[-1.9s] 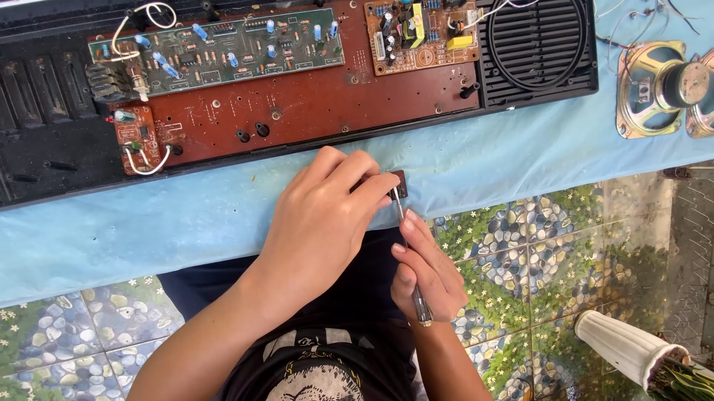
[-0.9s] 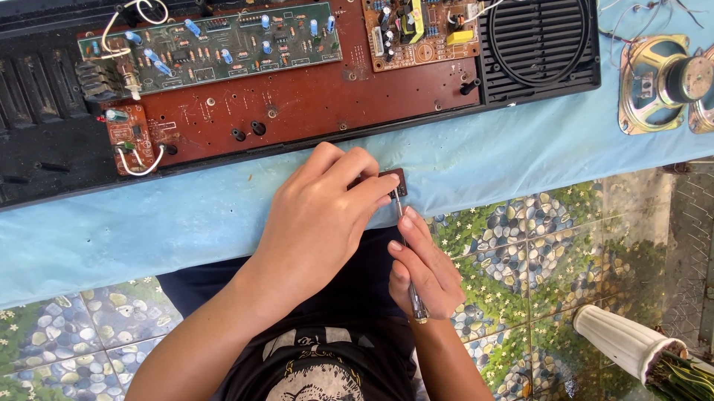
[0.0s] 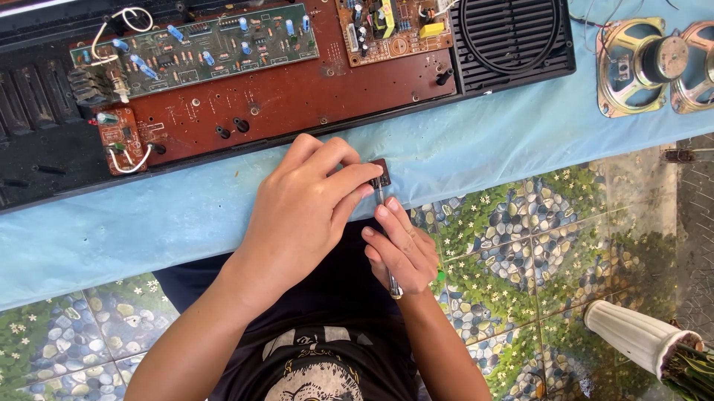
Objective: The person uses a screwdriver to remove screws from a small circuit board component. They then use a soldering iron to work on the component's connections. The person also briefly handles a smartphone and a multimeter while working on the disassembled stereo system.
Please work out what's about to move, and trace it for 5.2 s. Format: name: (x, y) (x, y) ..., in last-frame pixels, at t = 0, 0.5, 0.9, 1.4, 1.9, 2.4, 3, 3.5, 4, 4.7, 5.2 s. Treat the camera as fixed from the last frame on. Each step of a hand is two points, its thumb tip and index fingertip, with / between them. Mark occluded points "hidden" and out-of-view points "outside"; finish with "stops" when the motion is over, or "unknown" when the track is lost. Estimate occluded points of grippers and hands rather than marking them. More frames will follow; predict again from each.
small dark brown circuit board: (375, 175) (372, 174) (374, 173) (371, 175) (369, 178) (361, 177) (357, 174) stops
clear-handled screwdriver with brass cap: (387, 242) (389, 241) (391, 240) (392, 240) (389, 235) (478, 280) (414, 98) (397, 99) (416, 106) (417, 114) (410, 115)
left hand: (367, 185)/(376, 174) (368, 187)/(376, 163) (368, 186)/(376, 164) (366, 188)/(375, 164) (364, 188)/(375, 166) (366, 191)/(357, 166) (352, 183)/(347, 174) (347, 172)/(343, 174) (346, 173)/(344, 173) stops
right hand: (371, 250)/(366, 232) (374, 249)/(369, 230) (377, 246)/(370, 229) (377, 250)/(370, 230) (372, 243)/(367, 224) (539, 352)/(469, 276) (454, 66)/(412, 80) (431, 67)/(401, 86) (479, 98)/(408, 115) (475, 98)/(417, 103) (465, 107)/(413, 102)

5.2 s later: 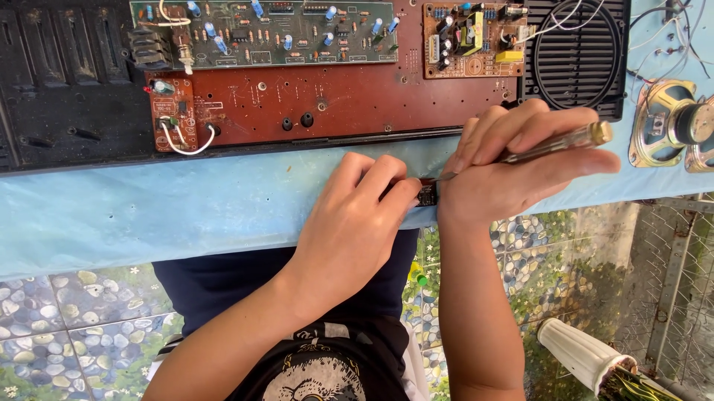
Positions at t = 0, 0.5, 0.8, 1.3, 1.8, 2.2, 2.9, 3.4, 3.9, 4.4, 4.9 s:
clear-handled screwdriver with brass cap: (521, 156) (515, 150) (513, 149) (513, 144) (511, 141) (510, 140) (553, 165) (512, 165) (506, 165) stops
left hand: (410, 192)/(408, 193) (411, 190)/(406, 195) (410, 194)/(407, 189) (411, 196)/(404, 193) (413, 194)/(407, 188) (411, 192)/(406, 191) (415, 199)/(411, 189) (414, 198)/(407, 186) (410, 192)/(403, 184) (409, 189)/(400, 184) (412, 193)/(406, 179)
right hand: (601, 166)/(519, 141) (591, 129)/(533, 112) (584, 127)/(534, 114) (583, 114)/(547, 94) (576, 108)/(539, 104) (573, 105)/(544, 96) (639, 166)/(613, 134) (598, 154)/(557, 134) (589, 151)/(555, 127) (588, 154)/(558, 130) (584, 146)/(547, 139)

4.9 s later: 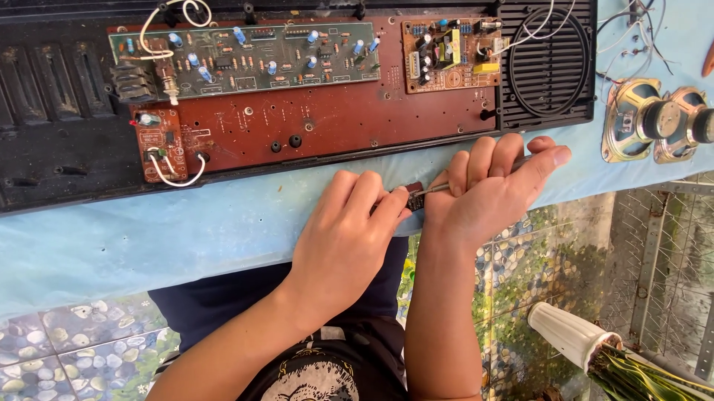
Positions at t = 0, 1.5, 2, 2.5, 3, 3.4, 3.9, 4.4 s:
small dark brown circuit board: (409, 197) (411, 197) (410, 198) (411, 199) (411, 197) (412, 202) (440, 240) (416, 279)
clear-handled screwdriver with brass cap: (489, 172) (487, 169) (486, 168) (488, 169) (504, 172) (534, 186) (498, 256) (471, 286)
left hand: (406, 205)/(399, 192) (407, 204)/(400, 192) (407, 205)/(399, 195) (410, 209)/(401, 195) (407, 205)/(401, 194) (407, 213)/(400, 205) (427, 260)/(438, 239) (407, 308)/(409, 296)
right hand: (563, 154)/(529, 148) (565, 149)/(527, 143) (558, 145)/(521, 143) (562, 149)/(520, 147) (575, 165)/(521, 161) (610, 192)/(575, 163) (464, 252)/(449, 230) (449, 279)/(421, 256)

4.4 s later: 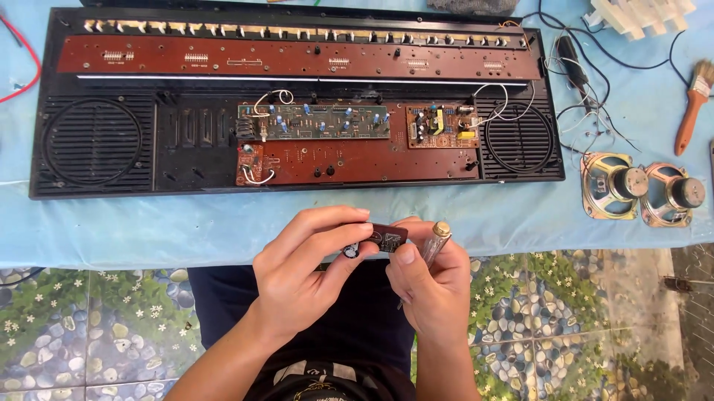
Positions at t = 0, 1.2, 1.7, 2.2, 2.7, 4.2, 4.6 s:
small dark brown circuit board: (380, 237) (393, 236) (395, 228) (398, 220) (396, 220) (395, 231) (398, 230)
clear-handled screwdriver with brass cap: (426, 258) (486, 216) (453, 188) (470, 200) (464, 196) (449, 201) (442, 200)
left hand: (368, 244)/(367, 229) (391, 241)/(386, 227) (394, 232)/(393, 217) (395, 227)/(392, 214) (394, 223)/(391, 217) (400, 236)/(390, 222) (400, 238)/(390, 226)
right hand: (408, 248)/(393, 237) (488, 198)/(468, 186) (507, 162)/(476, 165) (530, 185)/(489, 194) (524, 187)/(481, 190) (484, 182)/(454, 190) (473, 172)/(445, 195)

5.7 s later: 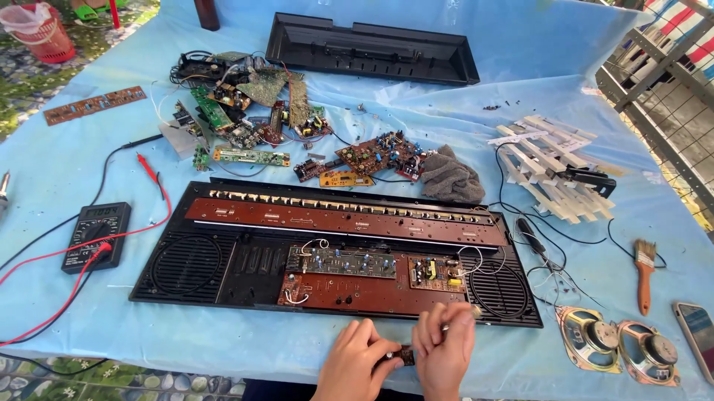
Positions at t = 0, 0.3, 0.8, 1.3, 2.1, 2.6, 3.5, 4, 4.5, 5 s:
small dark brown circuit board: (400, 355) (403, 356) (403, 350) (403, 343) stops
clear-handled screwdriver with brass cap: (444, 329) (440, 331) (447, 329) (461, 329) (459, 319) (447, 315) (446, 311) (451, 325) (451, 318) (456, 321)
left hand: (402, 362)/(396, 347) (403, 362)/(398, 349) (405, 358)/(397, 343) (404, 349)/(398, 339) stops
right hand: (465, 312)/(442, 321) (457, 313)/(437, 322) (471, 316)/(444, 330) (501, 322)/(469, 331) (492, 313)/(461, 320) (475, 303)/(446, 317) (472, 305)/(449, 317) (470, 324)/(449, 328) (475, 314)/(450, 320) (486, 318)/(458, 325)

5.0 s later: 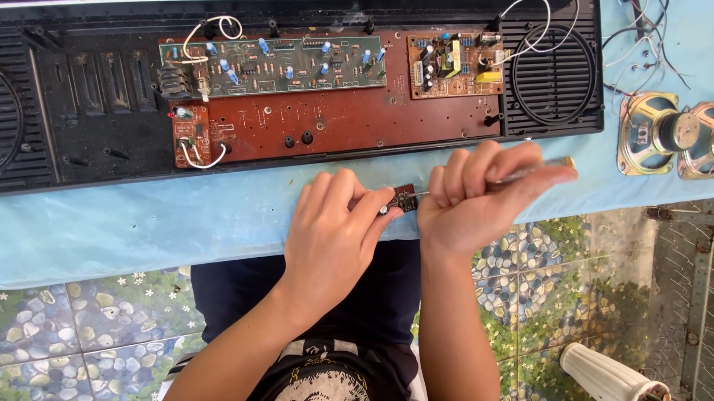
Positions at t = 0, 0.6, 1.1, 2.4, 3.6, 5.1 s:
small dark brown circuit board: (399, 199) (398, 199) (401, 200) (387, 202) (372, 206) (403, 204)
clear-handled screwdriver with brass cap: (495, 179) (487, 169) (487, 169) outside outside (499, 163)
left hand: (400, 209)/(389, 194) (399, 208)/(387, 194) (401, 209)/(389, 196) (387, 217)/(379, 190) (371, 214)/(362, 186) (401, 214)/(390, 200)
right hand: (566, 181)/(494, 182) (548, 160)/(481, 166) (547, 160)/(478, 169) outside outside (583, 141)/(505, 163)

